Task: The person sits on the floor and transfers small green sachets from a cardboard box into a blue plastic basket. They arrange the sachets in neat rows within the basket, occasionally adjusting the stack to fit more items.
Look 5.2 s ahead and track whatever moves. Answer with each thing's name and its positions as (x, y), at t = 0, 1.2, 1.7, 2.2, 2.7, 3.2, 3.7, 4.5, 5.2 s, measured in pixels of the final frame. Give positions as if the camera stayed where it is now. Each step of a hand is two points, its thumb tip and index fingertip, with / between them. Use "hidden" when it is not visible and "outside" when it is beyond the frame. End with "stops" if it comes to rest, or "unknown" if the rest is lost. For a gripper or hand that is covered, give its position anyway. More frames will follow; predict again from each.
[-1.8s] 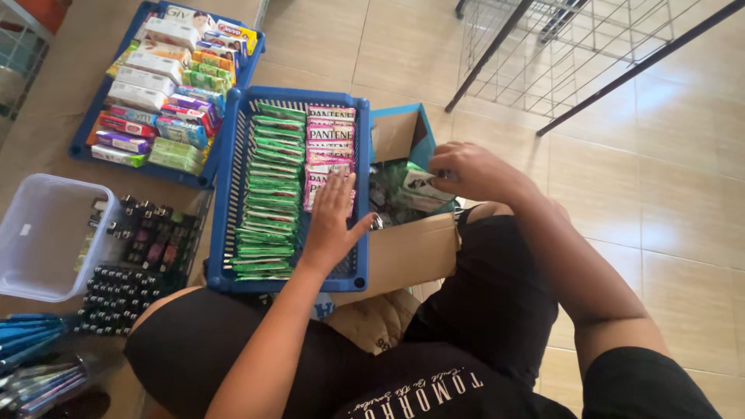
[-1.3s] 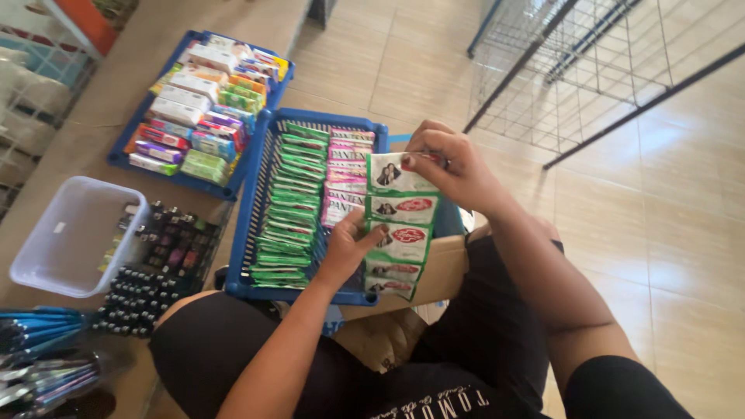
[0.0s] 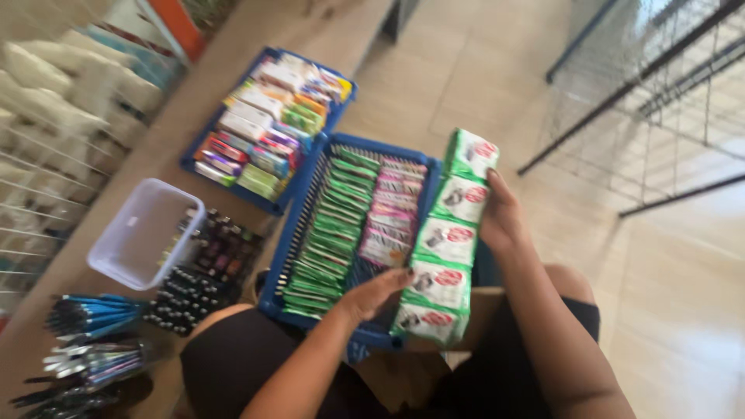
strip of green and white sachets: (448, 239) (395, 248) (412, 247) (399, 252) (392, 252) (385, 257) (421, 232) (400, 245) (410, 228)
left hand: (413, 273)/(430, 278) (393, 253)/(393, 236) (401, 254)/(396, 244) (377, 243)/(379, 246) (357, 234)/(374, 231) (372, 248)/(370, 231) (403, 254)/(399, 239) (357, 230)/(385, 230) (379, 234)/(372, 220)
right hand: (491, 174)/(471, 167) (423, 224)/(415, 212) (442, 212)/(437, 198) (434, 218)/(425, 215) (407, 239)/(405, 222) (398, 252)/(392, 219) (448, 209)/(440, 200) (414, 234)/(410, 212) (421, 233)/(427, 210)

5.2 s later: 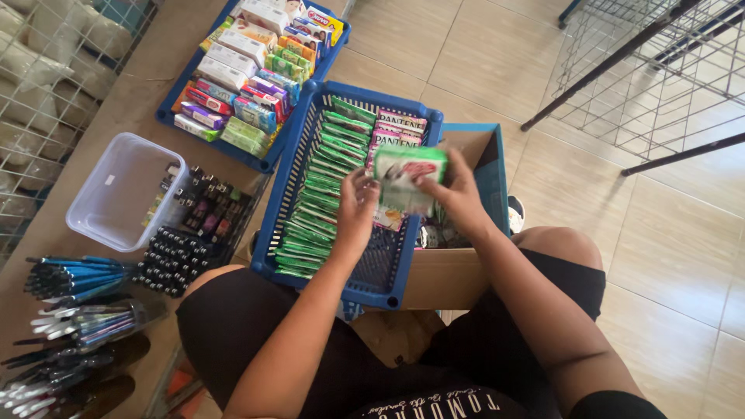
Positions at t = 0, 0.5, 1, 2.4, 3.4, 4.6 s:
strip of green and white sachets: (407, 178) (384, 194) (396, 188) hidden hidden hidden
left hand: (375, 183)/(368, 169) (368, 190)/(375, 180) (387, 194)/(355, 169) (393, 232)/(358, 185) (399, 231)/(360, 185) (371, 195)/(348, 158)
right hand: (419, 182)/(426, 159) (393, 208)/(402, 171) (402, 199)/(395, 173) (336, 117)/(342, 78) (331, 138)/(339, 100) (451, 189)/(468, 150)

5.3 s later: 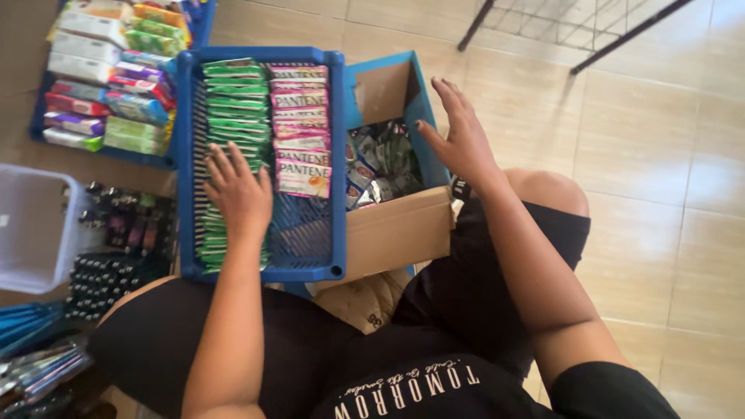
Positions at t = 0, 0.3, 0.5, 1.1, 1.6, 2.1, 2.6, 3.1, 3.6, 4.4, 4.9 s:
blue plastic basket of sachets: (263, 165) (263, 165) (263, 165) (271, 173) (258, 174) (250, 175) (250, 173) (256, 167) (234, 172) (231, 168) (214, 163)
left hand: (264, 169)/(228, 143) (262, 165)/(221, 140) (247, 169)/(195, 146) (206, 217)/(175, 223) (181, 207)/(157, 213) (184, 206)/(155, 213) (179, 200)/(143, 208) (187, 200)/(138, 212) (114, 246)/(115, 247) (99, 245)/(105, 239) (245, 188)/(222, 165)
right hand: (420, 125)/(436, 78) (415, 129)/(425, 92) (373, 181)/(377, 156) (335, 206)/(334, 198) (323, 210)/(320, 202) (316, 206)/(311, 201) (311, 206)/(310, 200) (307, 193)/(312, 193) (305, 194)/(303, 190) (297, 195)/(298, 194) (385, 141)/(383, 130)

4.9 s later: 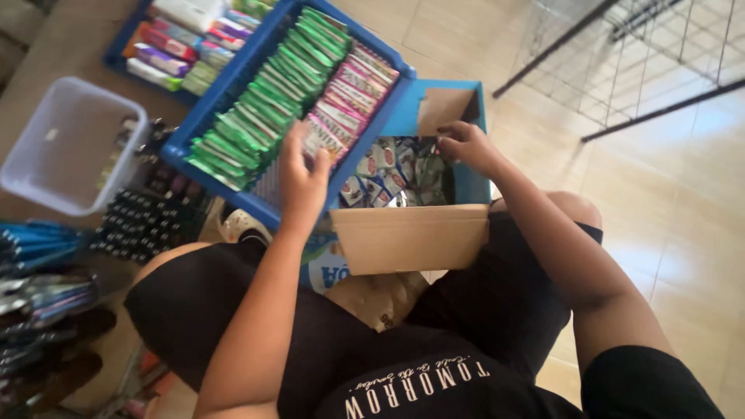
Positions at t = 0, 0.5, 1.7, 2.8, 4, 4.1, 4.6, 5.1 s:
strip of green and white sachets: (431, 172) (428, 182) (421, 176) (422, 151) (435, 141) (446, 139) (400, 148) (438, 131)
left hand: (322, 150)/(307, 124) (396, 248)/(391, 201) (403, 188)/(384, 145) (407, 174)/(404, 160) (409, 173)/(403, 158) (406, 170)/(404, 170) (379, 146)/(384, 139) (403, 172)/(400, 165)
right hand: (442, 143)/(441, 135) (411, 170)/(409, 156) (431, 180)/(429, 176) (432, 147)/(425, 133) (454, 132)/(449, 122) (470, 121)/(464, 109) (409, 150)/(407, 131) (462, 119)/(453, 107)

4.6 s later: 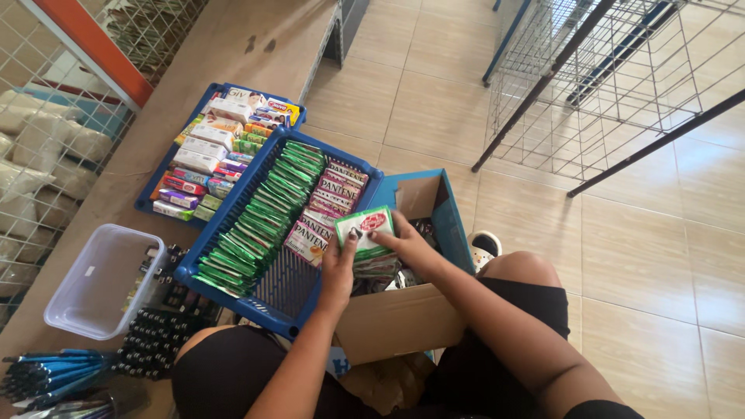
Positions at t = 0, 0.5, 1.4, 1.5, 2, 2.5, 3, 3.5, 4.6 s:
strip of green and white sachets: (365, 236) (396, 217) (388, 224) (399, 217) (361, 247) (386, 220) (358, 246) (366, 248) (383, 244)
left hand: (349, 237)/(356, 229) (379, 254)/(377, 248) (380, 255)/(374, 240) (379, 258)/(375, 248) (342, 241)/(345, 228) (377, 263)/(373, 249) (320, 236)/(355, 231) (365, 256)/(356, 236) (236, 243)/(218, 234)
right hand: (374, 236)/(372, 220) (410, 205)/(402, 195) (395, 223)/(390, 210) (407, 213)/(399, 200) (367, 248)/(375, 210) (397, 217)/(392, 197) (361, 257)/(367, 225) (378, 259)/(371, 222) (374, 256)/(378, 231)

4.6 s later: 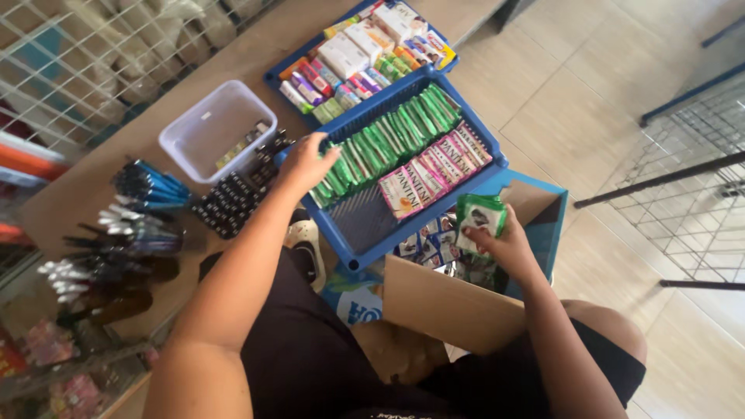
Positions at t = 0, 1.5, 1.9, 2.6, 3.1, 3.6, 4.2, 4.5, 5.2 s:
left hand: (339, 149)/(325, 133) (366, 148)/(335, 130) (372, 144)/(341, 126) (381, 137)/(353, 107) (375, 119)/(360, 111) (379, 115)/(369, 112) (404, 75)/(395, 78) (413, 71)/(401, 86) (365, 100)/(356, 97)
right hand: (466, 229)/(479, 206) (472, 235)/(497, 208) (477, 237)/(500, 207) (477, 237)/(499, 209) (478, 237)/(499, 209) (477, 236)/(498, 209) (483, 229)/(505, 203) (483, 230)/(504, 203) (489, 235)/(510, 205)

